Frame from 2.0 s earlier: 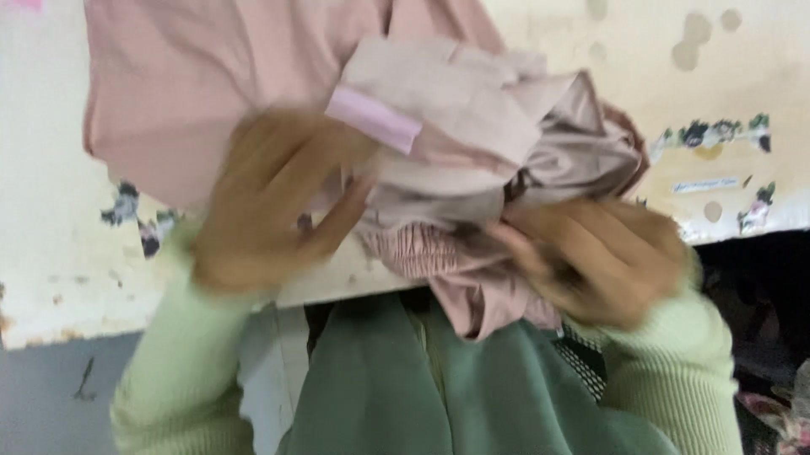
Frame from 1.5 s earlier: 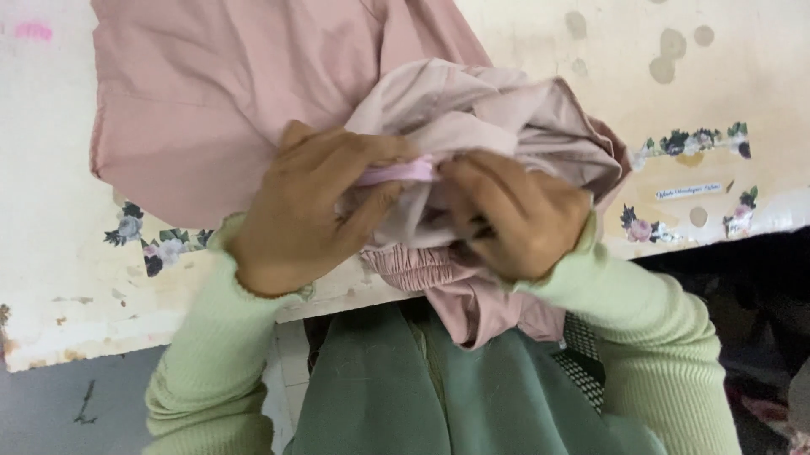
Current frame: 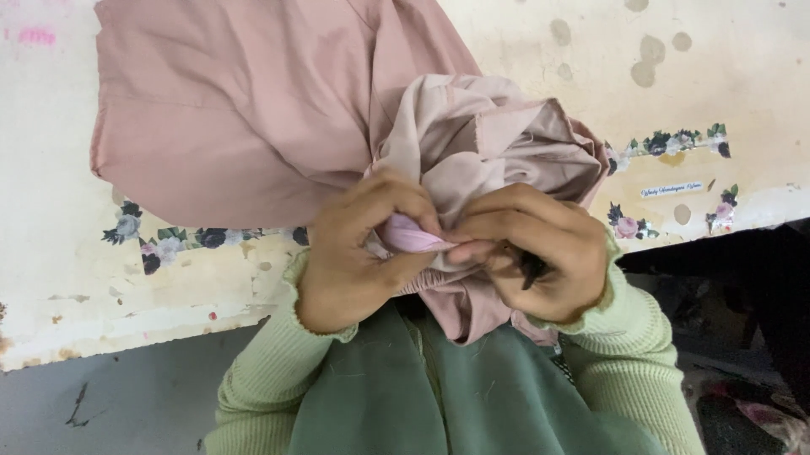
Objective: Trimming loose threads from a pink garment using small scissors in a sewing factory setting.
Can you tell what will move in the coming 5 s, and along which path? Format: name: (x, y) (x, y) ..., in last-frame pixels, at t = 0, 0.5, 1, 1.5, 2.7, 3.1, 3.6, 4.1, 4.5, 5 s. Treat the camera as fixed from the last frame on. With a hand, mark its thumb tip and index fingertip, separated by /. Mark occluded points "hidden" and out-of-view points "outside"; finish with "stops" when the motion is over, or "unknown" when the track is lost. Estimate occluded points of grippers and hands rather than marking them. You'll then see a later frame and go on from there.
pink garment with elastic waistband: (380, 139) (368, 143) (403, 148) (415, 153) (441, 231) (396, 194) (393, 148) (392, 155) (382, 142) (401, 133)
small green-handled thread scissors: (530, 267) (550, 291) (571, 315) (530, 259) (510, 364) (529, 362) (555, 271) (654, 236) (607, 236) (699, 239)
left hand: (441, 242)/(432, 236) (418, 280)/(426, 263) (468, 283)/(474, 271) (465, 275)/(472, 269) (456, 342)/(458, 341) (421, 331)/(427, 325) (444, 285)/(430, 288) (494, 310)/(482, 296) (435, 242)/(391, 164) (294, 220)/(300, 211)
right hand: (482, 243)/(454, 232) (577, 232)/(568, 233) (527, 312)/(524, 287) (511, 266)/(514, 256) (509, 322)/(500, 330) (469, 325)/(482, 316) (534, 323)/(524, 277) (547, 230)/(584, 178) (592, 196)/(593, 197) (684, 206)/(675, 189)

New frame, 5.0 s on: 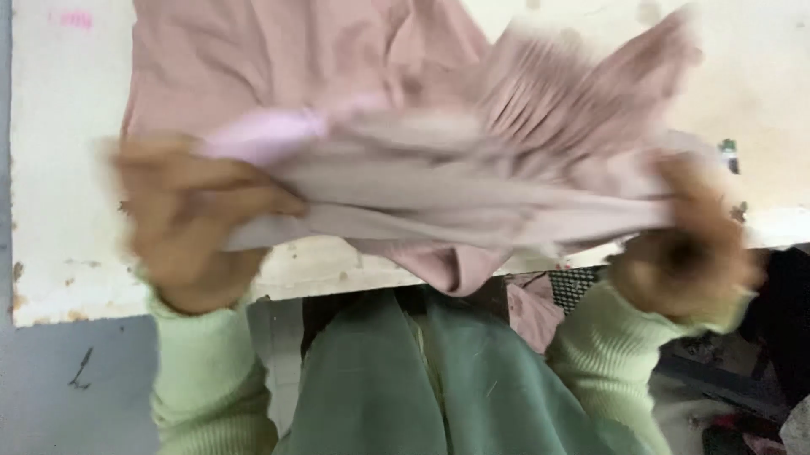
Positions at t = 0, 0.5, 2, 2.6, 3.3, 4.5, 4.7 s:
pink garment with elastic waistband: (392, 133) (360, 152) (367, 152) (367, 150) (360, 170) (327, 170) (318, 171)
small green-handled thread scissors: (681, 255) (521, 175) (689, 201) (487, 299) (480, 266) (489, 259) (438, 257)
left hand: (286, 208)/(291, 199) (244, 273)/(242, 266) (361, 214)/(377, 209) (342, 259)/(357, 252) (364, 277)/(384, 262) (349, 275)/(376, 256) (348, 278)/(377, 262)
right hand: (667, 221)/(661, 205) (497, 178)/(498, 143) (649, 162)/(669, 141) (473, 259)/(480, 250) (485, 286)/(479, 238) (460, 309)/(462, 225) (424, 284)/(428, 249)

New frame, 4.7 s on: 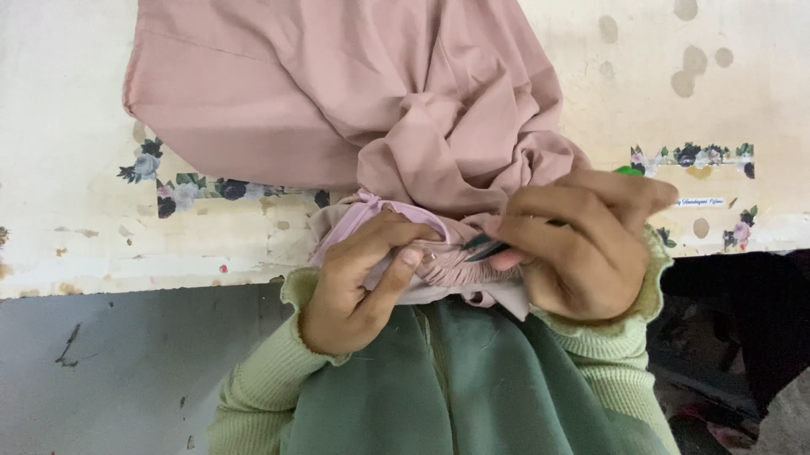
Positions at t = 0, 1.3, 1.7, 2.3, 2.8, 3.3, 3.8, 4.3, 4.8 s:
pink garment with elastic waistband: (386, 133) (432, 132) (452, 121) (460, 112) (440, 118) (436, 121) (440, 123) (432, 122) (433, 127)
small green-handled thread scissors: (513, 235) (633, 261) (520, 291) (639, 272) (594, 269) (538, 286) (600, 247) (606, 246) (665, 290)
left hand: (415, 252)/(438, 238) (350, 178)/(367, 172) (487, 267)/(499, 255) (482, 222)/(489, 236) (467, 232)/(473, 214) (488, 238)/(481, 236) (489, 229)/(488, 241) (484, 230)/(486, 247) (493, 234)/(491, 274)
right hand: (495, 263)/(500, 226) (580, 242)/(576, 222) (513, 265)/(499, 248) (589, 263)/(579, 264) (553, 251)/(535, 250) (498, 277)/(520, 242) (557, 290)/(550, 251) (553, 289)/(542, 252) (613, 267)/(611, 241)

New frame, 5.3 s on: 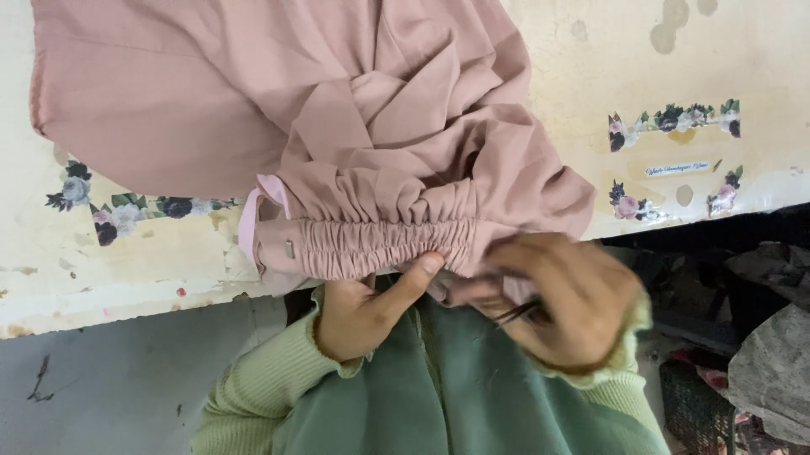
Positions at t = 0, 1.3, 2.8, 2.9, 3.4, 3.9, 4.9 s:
small green-handled thread scissors: (525, 308) (527, 274) (485, 214) (515, 203) (507, 248) (672, 238) hidden
left hand: (436, 263)/(438, 242) (439, 275)/(440, 257) (424, 276)/(443, 257) (413, 271)/(431, 260) (426, 267)/(443, 252) (428, 254)/(440, 236) (362, 183)/(362, 180)
right hand: (469, 314)/(487, 267) (526, 293)/(537, 257) (430, 218)/(441, 199) (440, 220)/(479, 165) (486, 254)/(493, 236) (612, 233)/(597, 224) (584, 298)/(587, 310)

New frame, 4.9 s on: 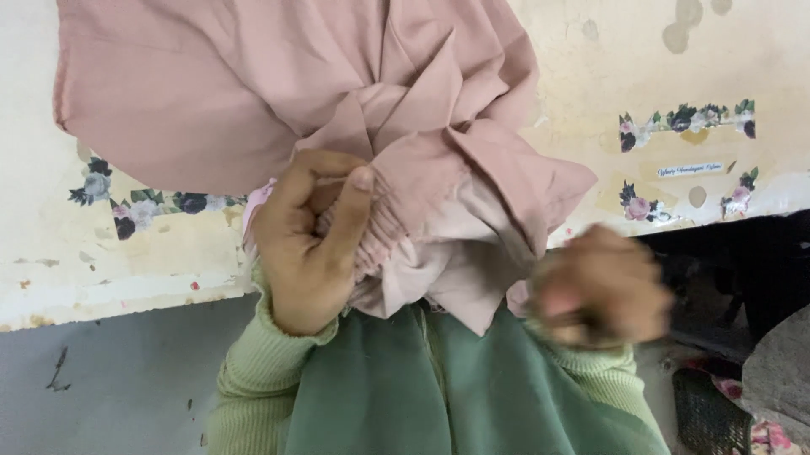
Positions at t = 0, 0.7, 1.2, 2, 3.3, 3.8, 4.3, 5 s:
pink garment with elastic waistband: (367, 133) (332, 111) outside (371, 129) (406, 153) (396, 142) (417, 149) (422, 150)
small green-handled thread scissors: hidden (568, 231) outside (541, 142) (536, 257) (725, 199) (612, 237) (565, 294)
left hand: (370, 178)/(371, 175) outside unknown
right hand: (588, 295)/(591, 307) (545, 195)/(586, 184) outside (505, 153)/(503, 97) (472, 265)/(492, 227) (787, 239)/(761, 235) (556, 229)/(550, 243) (583, 194)/(598, 211)

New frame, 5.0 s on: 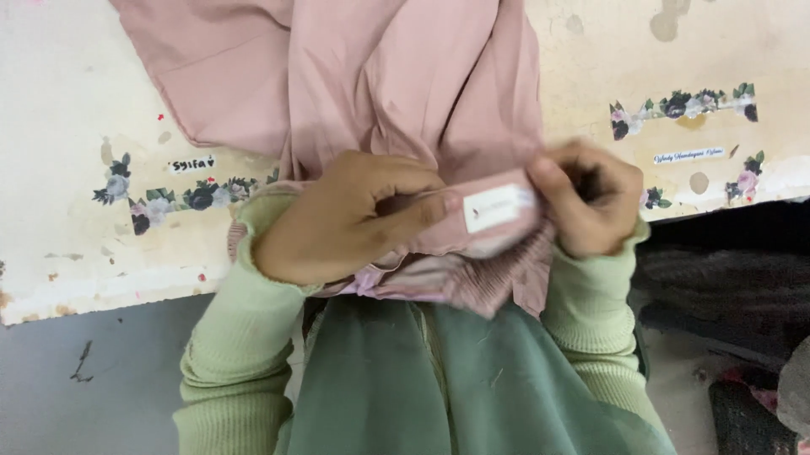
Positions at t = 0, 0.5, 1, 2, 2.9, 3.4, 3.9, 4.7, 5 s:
pink garment with elastic waistband: (386, 126) (384, 133) (376, 126) (368, 123) (377, 128) (379, 109) (366, 108) (366, 121) (362, 118)
small green-handled thread scissors: (528, 260) (488, 304) (682, 281) (497, 258) (486, 208) (511, 283) (486, 235) (556, 210) (472, 309)
left hand: (446, 202)/(437, 226) (446, 197)/(428, 229) (347, 191)/(369, 195) (393, 218)/(406, 209) (422, 236)/(416, 196) (431, 230)/(443, 197) (411, 219)/(425, 189) (379, 201)/(369, 152) (384, 206)/(364, 158)
right hand: (551, 168)/(566, 184) (428, 280)/(444, 267) (690, 215)/(662, 248) (450, 253)/(432, 225) (424, 211)/(426, 187) (453, 265)/(449, 258) (481, 254)/(477, 221) (483, 264)/(473, 236) (402, 291)/(426, 267)

